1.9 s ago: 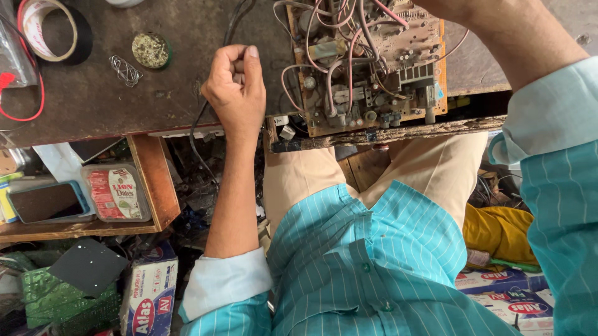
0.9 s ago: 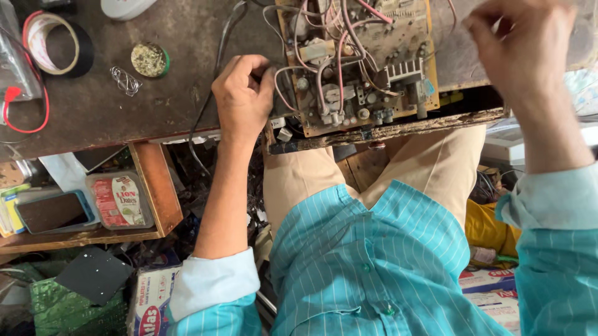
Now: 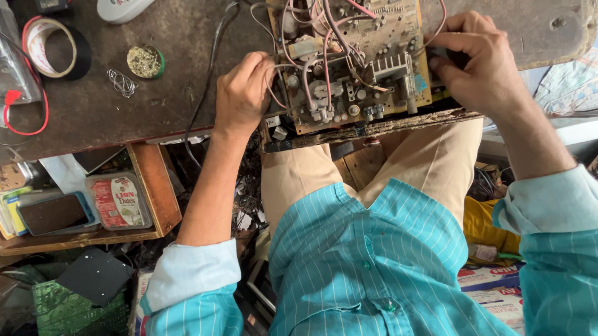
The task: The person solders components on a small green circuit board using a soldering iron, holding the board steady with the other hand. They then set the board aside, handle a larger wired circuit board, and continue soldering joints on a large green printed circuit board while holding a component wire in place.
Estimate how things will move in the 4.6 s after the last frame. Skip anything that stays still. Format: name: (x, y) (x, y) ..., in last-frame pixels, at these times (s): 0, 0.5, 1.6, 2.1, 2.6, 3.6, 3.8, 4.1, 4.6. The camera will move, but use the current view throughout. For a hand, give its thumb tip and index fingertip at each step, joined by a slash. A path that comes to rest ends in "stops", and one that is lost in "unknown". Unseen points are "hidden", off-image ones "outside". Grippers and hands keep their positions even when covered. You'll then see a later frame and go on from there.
large green wired circuit board: (349, 45) (355, 62) (347, 79) (367, 76) (352, 81) (357, 52) (354, 50) (354, 58) (374, 65)
left hand: (281, 53)/(278, 48) (261, 78)/(261, 68) (268, 79)/(270, 83) (283, 48)/(289, 56) (273, 53)/(279, 54) (280, 106)/(277, 94) (293, 113)/(287, 89) (294, 120)/(292, 100) (316, 136)/(315, 114)
right hand: (428, 55)/(416, 34) (444, 61)/(452, 54) (419, 23)/(420, 28) unknown

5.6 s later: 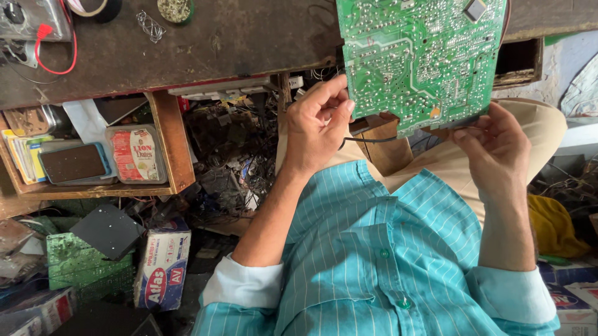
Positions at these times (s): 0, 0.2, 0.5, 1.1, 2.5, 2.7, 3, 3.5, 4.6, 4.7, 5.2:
large green wired circuit board: (422, 39) (426, 38) (433, 36) (445, 32) (438, 37) stops
tangled bundle of solder wire: (149, 26) (149, 26) (149, 26) (149, 26) hidden hidden (123, 39) (381, 82) (389, 75) (390, 77) (402, 91)
yellow-handled soldering iron: hidden hidden hidden hidden hidden hidden (484, 148) (559, 53) (497, 53) stops
left hand: (350, 103)/(349, 77) (357, 106)/(357, 79) (371, 101)/(371, 73) (379, 97)/(378, 71) unknown
right hand: (456, 130)/(474, 96) (460, 132)/(481, 96) (458, 126)/(489, 86) (463, 114)/(526, 74) (378, 57)/(379, 67) (416, 73)/(412, 87) (496, 166)/(479, 151) (497, 121)/(515, 83) (408, 109)/(457, 78) (404, 108)/(453, 77) (407, 101)/(455, 74)

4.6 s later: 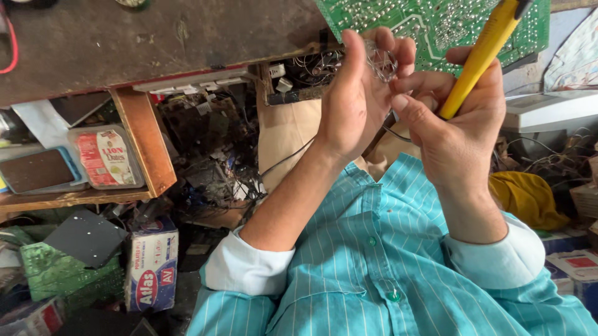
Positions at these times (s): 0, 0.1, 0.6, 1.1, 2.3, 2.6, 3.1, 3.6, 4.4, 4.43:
tangled bundle of solder wire: (380, 62) (380, 63) (393, 77) (381, 74) (390, 60) (396, 61) (408, 89) (394, 104) (375, 115) (373, 114)
yellow-handled soldering iron: (495, 33) (493, 29) (495, 28) (511, 25) (516, 28) (526, 29) (498, 31) (492, 36) (557, 37) (555, 38)
left hand: (337, 36)/(386, 54) (324, 39)/(385, 58) (359, 57)/(396, 61) (366, 59)/(382, 50) (389, 70)/(391, 69) (377, 66)/(384, 69) (387, 81)/(398, 91) (417, 122)/(409, 60) (399, 125)/(413, 102) (401, 126)/(414, 101)
right hand: (399, 96)/(451, 61) (396, 95)/(447, 60) (399, 87)/(449, 56) (431, 60)/(468, 39) (438, 63)/(476, 36) (457, 53)/(493, 27) (439, 63)/(467, 29) (423, 91)/(458, 45) (454, 75)/(506, 49) (454, 76)/(505, 48)

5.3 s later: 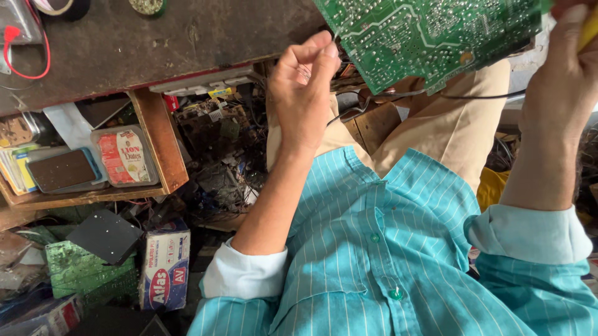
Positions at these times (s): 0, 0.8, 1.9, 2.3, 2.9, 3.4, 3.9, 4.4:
large green wired circuit board: (430, 15) (383, 41) (414, 21) (419, 16) (431, 13) stops
tangled bundle of solder wire: (306, 71) (272, 82) (301, 50) (306, 41) (312, 24) (313, 25) (313, 25) (308, 24)
yellow-handled soldering iron: (589, 28) (526, 72) (545, 58) (530, 55) (463, 43) (447, 39) (447, 41) (462, 37)
left hand: (329, 51)/(328, 53) (296, 61)/(290, 72) (324, 16)/(319, 26) (329, 7)/(325, 20) outside/(331, 7) outside/(334, 6) outside/(333, 7) outside/(327, 7)
right hand: (576, 11)/(554, 12) (485, 103)/(484, 96) (501, 85)/(502, 82) (505, 94)/(544, 67) (474, 75)/(490, 51) (461, 68)/(474, 45) (460, 71)/(473, 45) (468, 63)/(484, 36)

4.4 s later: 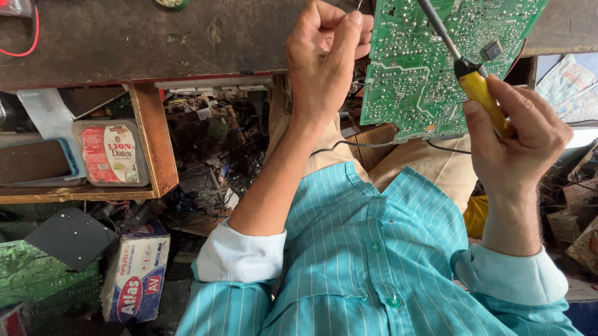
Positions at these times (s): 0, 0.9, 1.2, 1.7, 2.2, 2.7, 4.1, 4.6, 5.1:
tangled bundle of solder wire: (330, 41) (330, 46) (328, 41) (329, 35) (330, 34) (329, 33) (328, 31) stops
yellow-handled soldering iron: (470, 76) (452, 79) (502, 66) (461, 74) (457, 73) (457, 73) (464, 67) (467, 66) (470, 65)
left hand: (355, 17)/(350, 28) (355, 21)/(351, 31) (355, 16)/(349, 26) (358, 10)/(354, 20) (359, 10)/(355, 19) (358, 8)/(355, 16) (360, 4)/(356, 14) stops
right hand: (472, 100)/(490, 78) (459, 104)/(473, 84) (496, 99)/(519, 78) (470, 100)/(486, 81) (463, 97)/(481, 80) (465, 98)/(479, 79) (476, 94)/(492, 72) (477, 91)/(493, 71) (482, 91)/(496, 70)

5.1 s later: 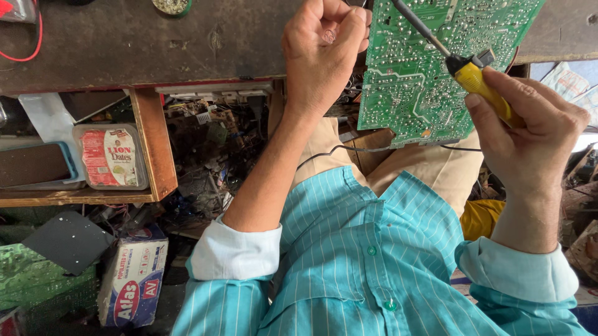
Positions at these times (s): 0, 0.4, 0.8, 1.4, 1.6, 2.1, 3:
tangled bundle of solder wire: (329, 35) (329, 35) (326, 35) (329, 65) (325, 76) (324, 57) (330, 57)
yellow-handled soldering iron: (464, 72) (465, 71) (484, 66) (459, 109) (452, 114) (457, 96) (444, 92)
left hand: (359, 12)/(354, 22) (364, 11)/(354, 23) (353, 10)/(352, 17) (357, 41)/(351, 46) (351, 55)/(345, 60) (350, 31)/(346, 40) (356, 32)/(351, 41)
right hand: (476, 97)/(491, 77) (474, 94)/(491, 75) (491, 95)/(510, 74) (466, 135)/(484, 116) (459, 135)/(475, 119) (462, 119)/(481, 101) (451, 116)/(468, 94)

